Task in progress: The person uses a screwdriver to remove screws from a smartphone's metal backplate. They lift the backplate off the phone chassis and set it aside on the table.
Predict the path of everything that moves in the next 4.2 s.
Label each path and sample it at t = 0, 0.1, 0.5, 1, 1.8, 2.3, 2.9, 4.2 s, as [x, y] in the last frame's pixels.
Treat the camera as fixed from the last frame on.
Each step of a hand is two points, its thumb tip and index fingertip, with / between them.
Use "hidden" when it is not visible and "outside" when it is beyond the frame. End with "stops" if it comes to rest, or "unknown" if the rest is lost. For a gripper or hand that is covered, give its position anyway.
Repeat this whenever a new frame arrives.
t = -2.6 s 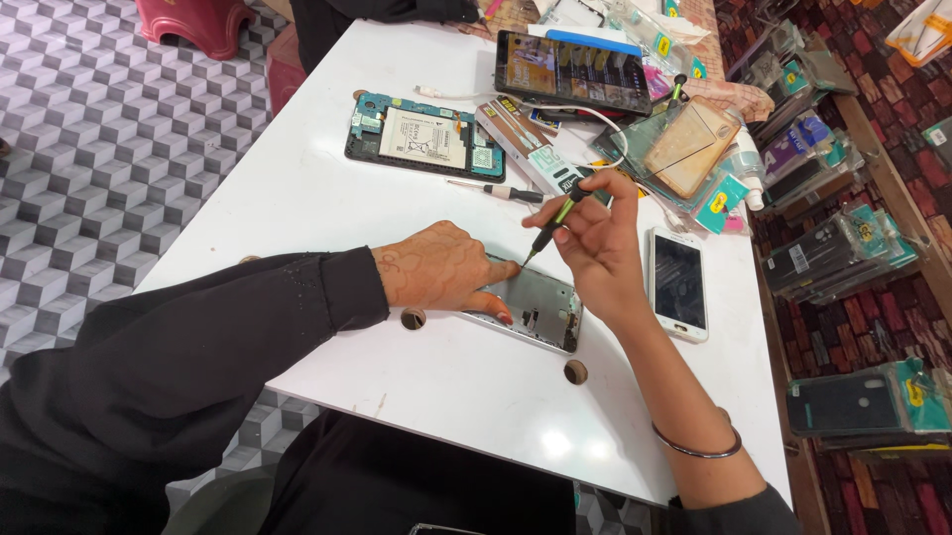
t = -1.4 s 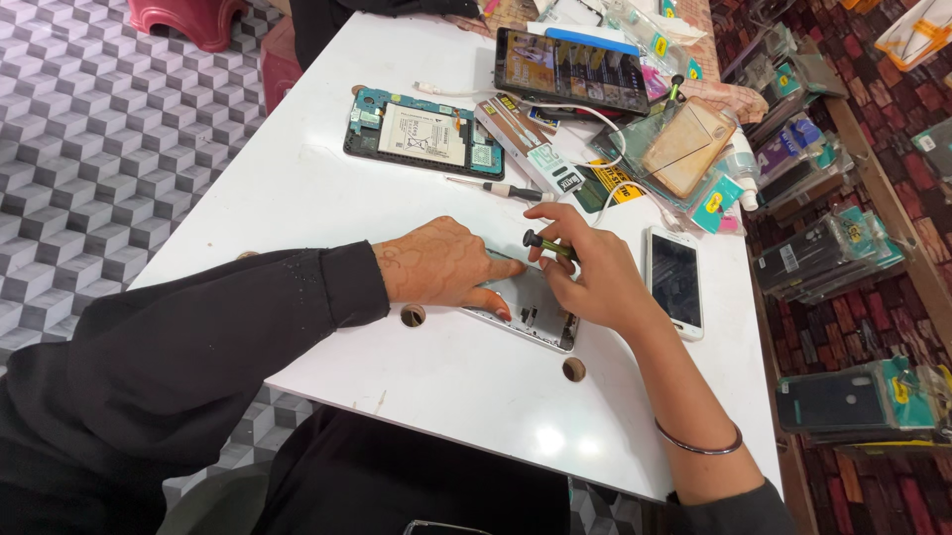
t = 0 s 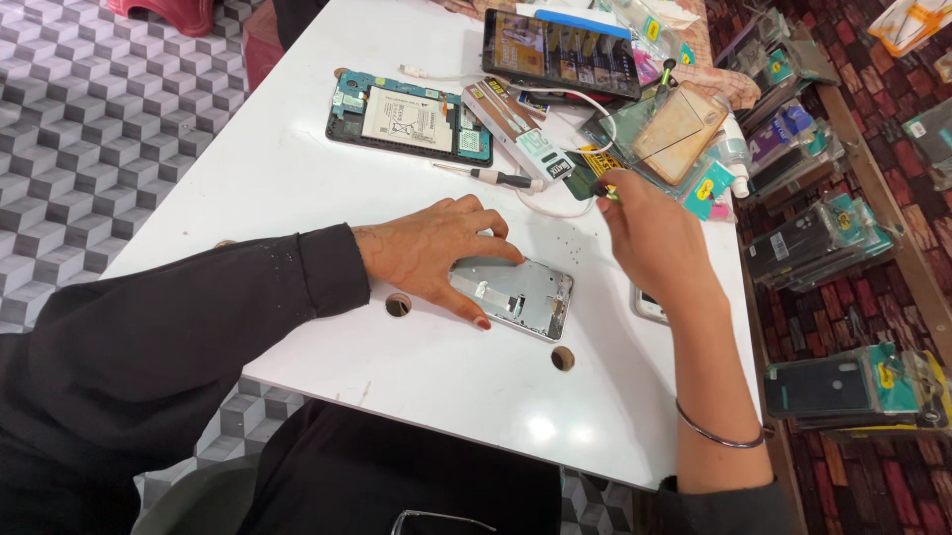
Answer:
black and green screwdriver: [602, 190] [607, 186] [586, 221] [572, 225] [567, 225] [556, 218] [566, 215] [565, 222]
right hand: [603, 203]/[607, 183] [607, 197]/[613, 175] [595, 193]/[628, 173] [584, 204]/[615, 190] [578, 210]/[607, 189] [538, 224]/[585, 175] [550, 233]/[600, 173] [562, 222]/[604, 175]

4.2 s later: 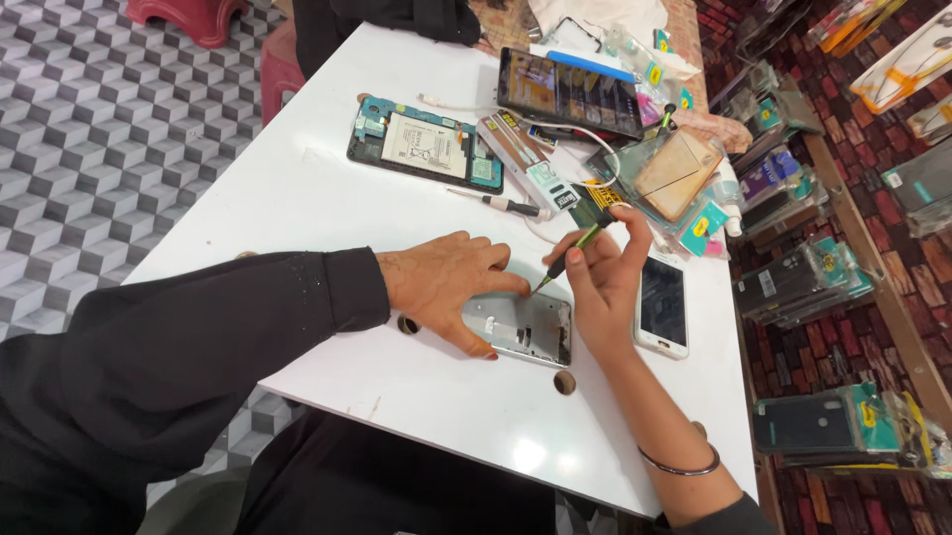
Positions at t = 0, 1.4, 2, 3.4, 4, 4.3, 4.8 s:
right hand: [569, 251]/[612, 210] [547, 272]/[599, 236] [561, 268]/[606, 221] stops

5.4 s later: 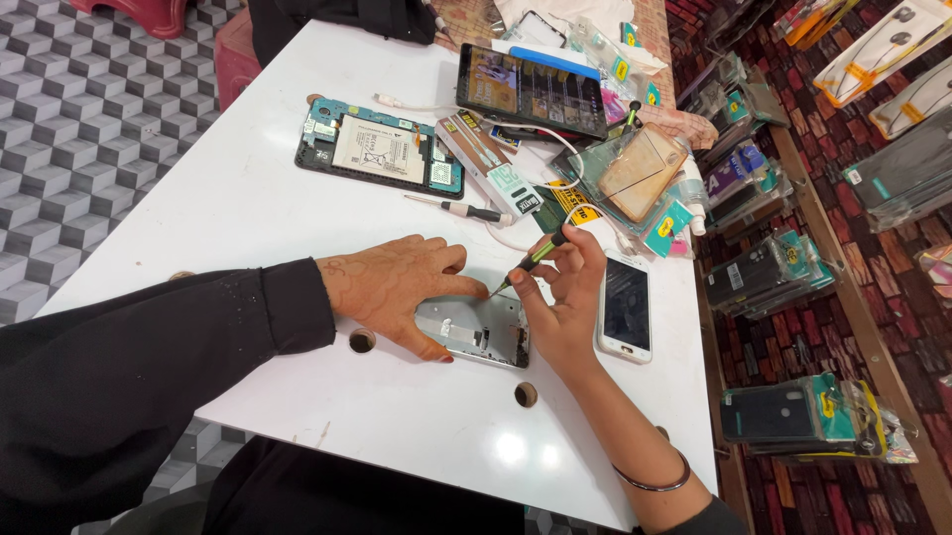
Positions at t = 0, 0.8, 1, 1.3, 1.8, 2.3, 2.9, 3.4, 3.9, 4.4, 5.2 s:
black and green screwdriver: [530, 262] [522, 265] [527, 264] [539, 268] [540, 279] [520, 291] [497, 298] [513, 285] [554, 258] [564, 259] [558, 284]
left hand: [441, 362]/[476, 300] [440, 361]/[476, 298] [439, 362]/[473, 299] [439, 370]/[467, 283] [434, 377]/[482, 306] [449, 372]/[480, 315] [452, 373]/[474, 313] [448, 369]/[474, 308] [433, 359]/[469, 315] [485, 367]/[483, 277] [469, 360]/[515, 286]
right hand: [517, 274]/[568, 228] [520, 276]/[554, 234] [528, 278]/[568, 233] [540, 277]/[583, 219] [527, 300]/[526, 277] [518, 315]/[509, 289] [513, 312]/[510, 295] [537, 308]/[525, 283] [578, 278]/[568, 267] [565, 260]/[569, 247] [552, 269]/[570, 282]

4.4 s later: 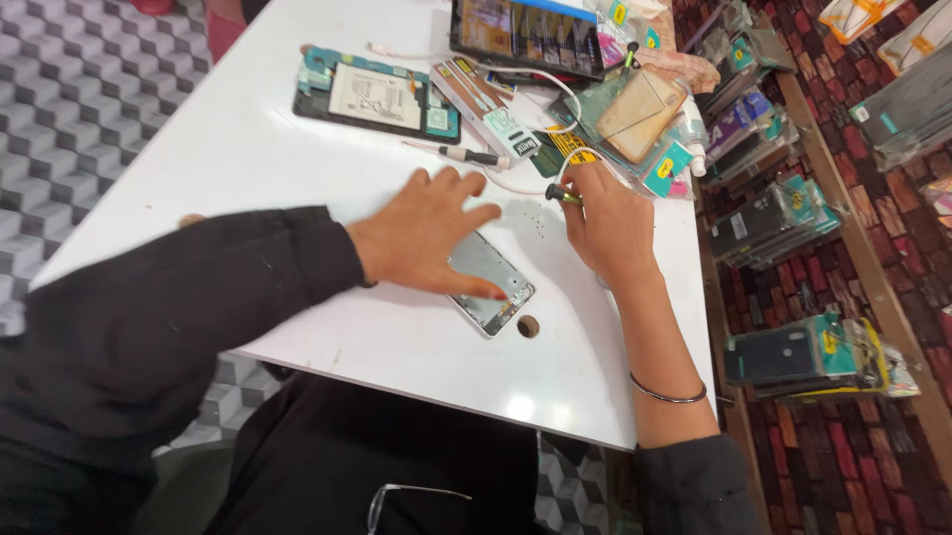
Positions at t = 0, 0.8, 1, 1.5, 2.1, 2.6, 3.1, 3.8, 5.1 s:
black and green screwdriver: [565, 196] [561, 221] [553, 224] [518, 249] [551, 242] [521, 254] [538, 245] [502, 251] [496, 248]
grey metal backplate: [476, 269] [480, 261] [483, 234] [483, 222] [492, 217] [412, 206] [380, 254] [386, 244] [386, 244]
silver smartphone chassis: [482, 281] [463, 274] [463, 274] [463, 274] [463, 274] [454, 276] [478, 282] stops
left hand: [490, 299]/[486, 217] [475, 294]/[517, 221] [472, 256]/[514, 198] [474, 232]/[518, 180] [492, 171]/[482, 141] [439, 154]/[446, 146] [408, 211]/[395, 200] [328, 132]/[300, 119] [467, 233]/[453, 201]
right hand: [567, 198]/[570, 184] [554, 206]/[572, 219] [544, 207]/[565, 219] [510, 254]/[496, 205] [527, 226]/[521, 196] [517, 248]/[489, 230] [518, 218]/[509, 227] [474, 272]/[483, 236] [476, 268]/[481, 238]

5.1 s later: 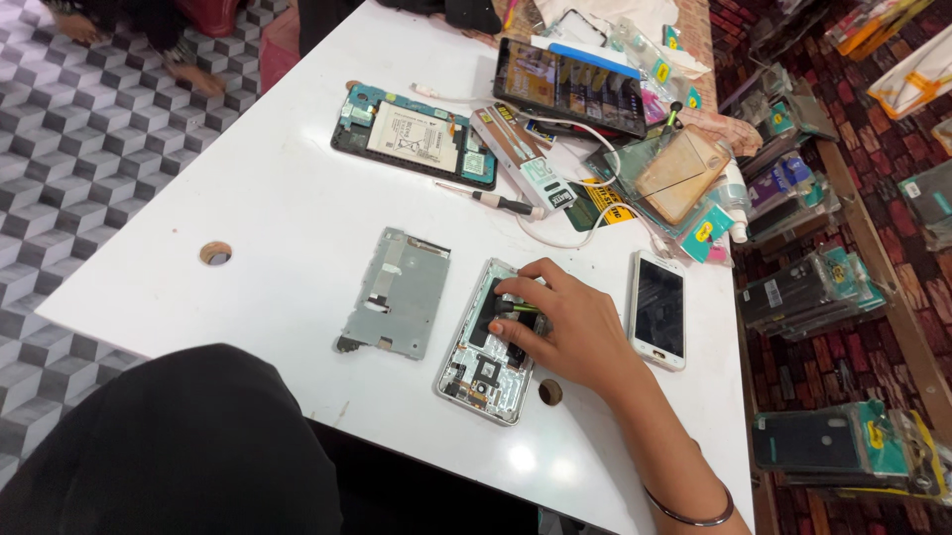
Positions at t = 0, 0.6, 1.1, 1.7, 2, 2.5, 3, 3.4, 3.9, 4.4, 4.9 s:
black and green screwdriver: [516, 308] [621, 253] [642, 237] [564, 275] [563, 276] [554, 282] [547, 290] [553, 288] [597, 259] [592, 263] [592, 264]
grey metal backplate: [400, 294] [400, 294] [400, 294] [394, 312] [403, 294] [452, 217] [489, 194] [524, 258] [509, 297] [503, 310] [497, 322]
left hand: [487, 288]/[474, 253] [540, 301]/[535, 257] [567, 289]/[569, 237] [401, 323]/[419, 247] [407, 274]/[407, 218] [478, 174]/[492, 180] [532, 172]/[492, 216] [532, 286]/[532, 228] [500, 298]/[523, 247] [500, 312]/[525, 243] [494, 324]/[525, 259]
right hand: [493, 329]/[501, 295] [616, 255]/[612, 240] [633, 237]/[642, 229] [565, 278]/[563, 271] [562, 282]/[558, 273] [548, 292]/[549, 279] [537, 298]/[539, 278] [539, 294]/[539, 285] [579, 248]/[569, 247] [574, 254]/[564, 253] [572, 254]/[563, 255]

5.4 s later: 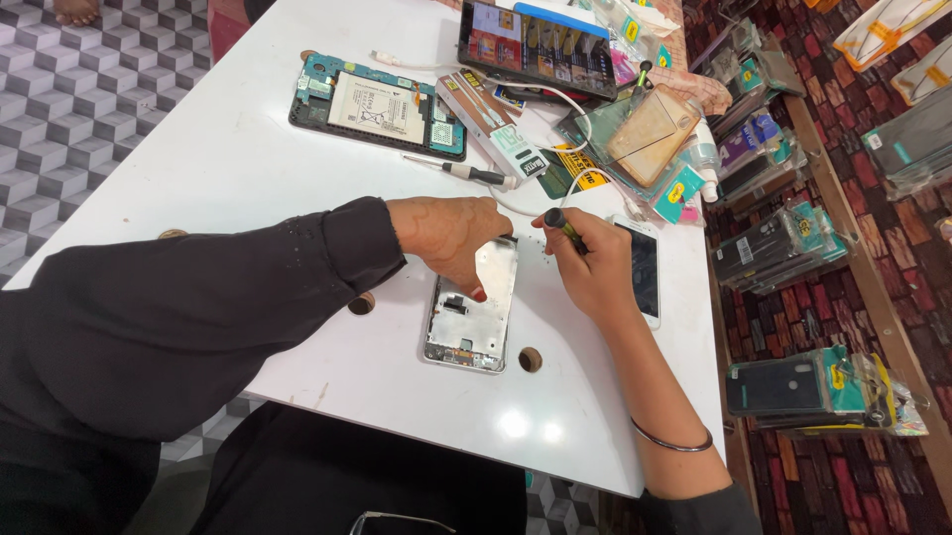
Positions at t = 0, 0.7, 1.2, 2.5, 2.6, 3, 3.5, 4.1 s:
black and green screwdriver: [567, 230] [564, 231] [564, 231] [556, 245] [555, 245] [548, 251] [548, 253] [575, 231]
grey metal backplate: [476, 297] [485, 297] [485, 301] [469, 296] [470, 296] [470, 296] [463, 265] [474, 229]
silver smartphone chassis: [472, 305] [472, 304] [471, 305] [466, 304] [467, 304] [467, 304] [466, 271] [479, 234]
left hand: [474, 302]/[491, 242] [465, 349]/[499, 245] [463, 374]/[486, 261] [411, 313]/[510, 271] [417, 316]/[509, 278] [439, 305]/[514, 281] [455, 261]/[483, 219] [484, 203]/[476, 193]
right hand: [548, 223]/[539, 223] [547, 224]/[538, 222] [547, 222]/[539, 222] [546, 245]/[537, 238] [542, 244]/[535, 238] [532, 253]/[531, 246] [532, 257]/[528, 248] [550, 233]/[552, 211]

